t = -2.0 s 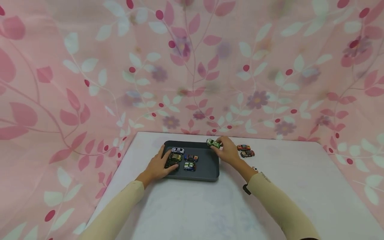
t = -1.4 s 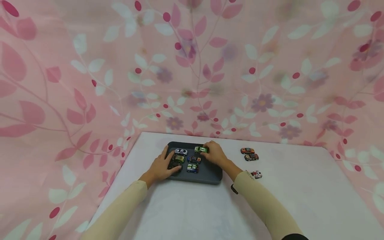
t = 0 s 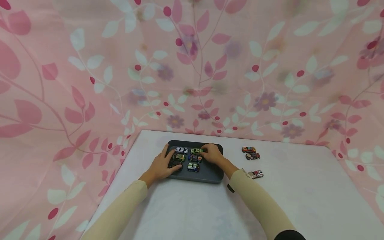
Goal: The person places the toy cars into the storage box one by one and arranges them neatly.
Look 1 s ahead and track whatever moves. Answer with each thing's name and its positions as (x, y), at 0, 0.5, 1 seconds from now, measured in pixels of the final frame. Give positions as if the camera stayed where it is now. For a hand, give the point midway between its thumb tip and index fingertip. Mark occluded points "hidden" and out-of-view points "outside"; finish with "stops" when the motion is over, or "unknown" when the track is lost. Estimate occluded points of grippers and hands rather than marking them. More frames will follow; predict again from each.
right hand: (199, 152) (199, 151) (205, 143)

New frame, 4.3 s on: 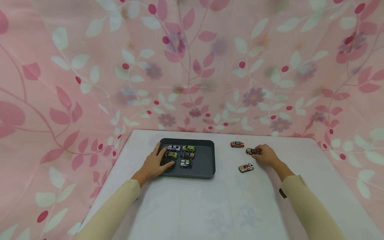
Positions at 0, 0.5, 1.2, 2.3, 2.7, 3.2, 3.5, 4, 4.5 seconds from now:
black and red toy car: (253, 151) (253, 153) (251, 151) (241, 147) (228, 149) (213, 156) (205, 160) (202, 166) (202, 166)
right hand: (253, 154) (254, 155) (249, 150) (238, 149) (228, 151) (213, 158) (205, 162) (202, 168) (202, 169)

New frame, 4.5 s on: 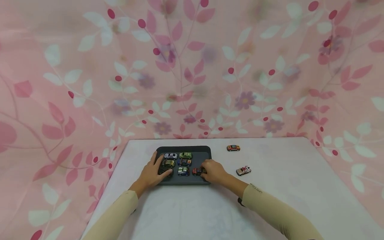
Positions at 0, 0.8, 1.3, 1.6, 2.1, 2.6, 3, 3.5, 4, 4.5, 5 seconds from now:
white and red toy car: (244, 171) (244, 171) (244, 171) (244, 171) (244, 170) (244, 170) (244, 170) (246, 168) (242, 164) (231, 156) (221, 151)
right hand: (200, 174) (200, 173) (200, 160) (208, 160) (221, 160) (230, 163) (240, 170) (242, 170) (242, 167) (231, 159) (219, 153)

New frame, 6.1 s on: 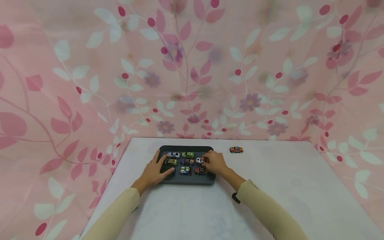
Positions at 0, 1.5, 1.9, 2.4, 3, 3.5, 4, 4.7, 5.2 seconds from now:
orange toy car: (236, 149) (236, 149) (236, 149) (236, 149) (236, 151) (237, 154) (232, 154) (206, 148) (201, 156)
right hand: (200, 162) (210, 147) (230, 152) (245, 155) (233, 151) (232, 157) (229, 156) (203, 150) (201, 158)

